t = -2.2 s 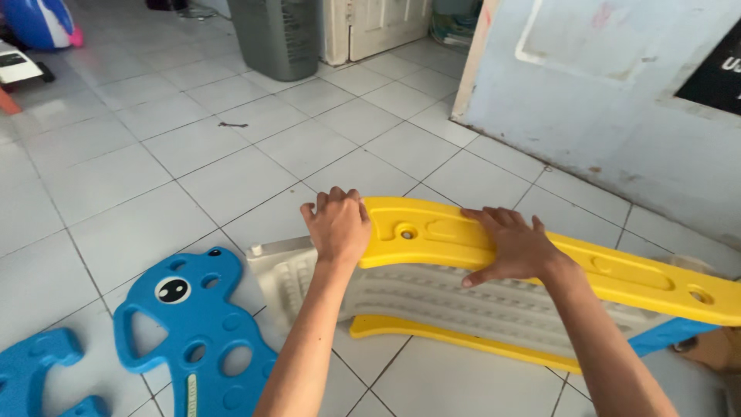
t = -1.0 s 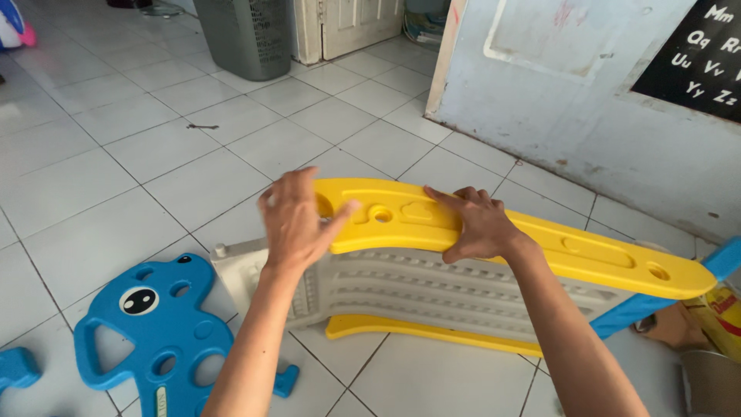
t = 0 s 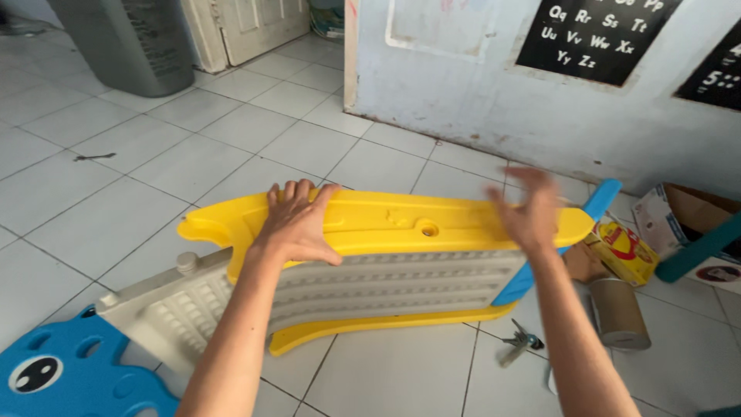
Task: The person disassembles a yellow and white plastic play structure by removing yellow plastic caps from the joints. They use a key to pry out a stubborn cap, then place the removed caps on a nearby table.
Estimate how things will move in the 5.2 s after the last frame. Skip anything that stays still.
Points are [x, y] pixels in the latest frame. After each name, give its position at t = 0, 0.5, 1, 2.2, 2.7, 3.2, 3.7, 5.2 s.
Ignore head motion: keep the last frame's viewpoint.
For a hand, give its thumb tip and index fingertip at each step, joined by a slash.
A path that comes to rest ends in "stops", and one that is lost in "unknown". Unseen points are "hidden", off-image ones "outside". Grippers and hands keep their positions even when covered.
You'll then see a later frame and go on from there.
yellow slide side rail: [388, 225] [386, 220] [386, 221] [389, 221] [387, 209] [389, 212] [394, 204] [275, 162]
left hand: [332, 263]/[335, 188] [331, 261]/[337, 184] [330, 262]/[340, 189] [328, 263]/[339, 194] [328, 249]/[338, 180] [329, 244]/[339, 177] [332, 243]/[344, 167] outside
right hand: [489, 192]/[506, 173] [574, 219]/[593, 209] [581, 221]/[581, 202] [587, 209]/[585, 197] [598, 198]/[594, 209] [599, 203]/[590, 216] [612, 196]/[603, 207] [362, 155]/[368, 149]

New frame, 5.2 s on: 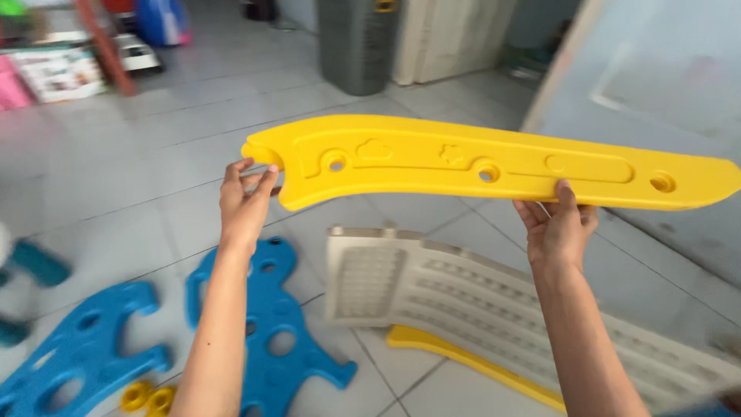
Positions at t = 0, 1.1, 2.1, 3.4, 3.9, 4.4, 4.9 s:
yellow slide side rail: [486, 166] [108, 321] [85, 339] [87, 341] [88, 339] [81, 342] [81, 342]
left hand: [275, 169]/[255, 162] outside outside outside outside outside outside
right hand: [566, 183]/[569, 180] [233, 281]/[240, 274] [213, 307]/[220, 302] [207, 333]/[208, 337] [200, 333]/[200, 334] [188, 363]/[196, 343] outside

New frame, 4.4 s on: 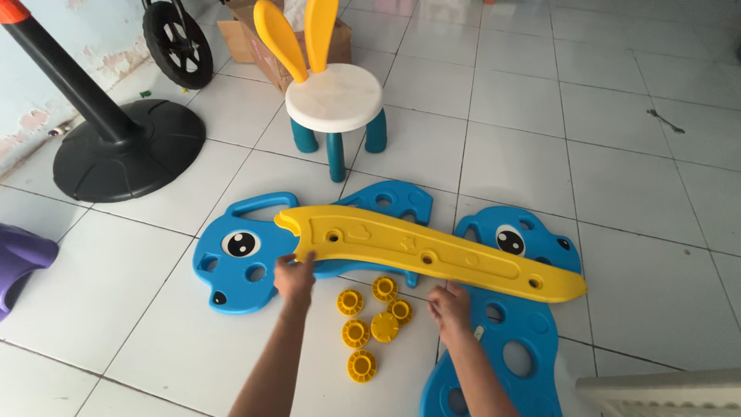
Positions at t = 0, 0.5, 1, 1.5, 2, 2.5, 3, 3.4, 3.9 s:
yellow plastic cap: [350, 301] [350, 301] [355, 293] [361, 257] [522, 157] outside hidden hidden hidden
pair of yellow plastic caps: [391, 320] [391, 320] [394, 316] [422, 277] [665, 198] hidden hidden hidden hidden
left hand: [315, 252]/[297, 255] [370, 326]/[368, 295] [352, 304]/[362, 284] [367, 260]/[364, 242] [538, 160]/[529, 140] outside unknown
right hand: [428, 291]/[439, 278] [387, 354]/[382, 306] [393, 345]/[390, 306] [417, 277]/[417, 273] outside/[707, 185] unknown

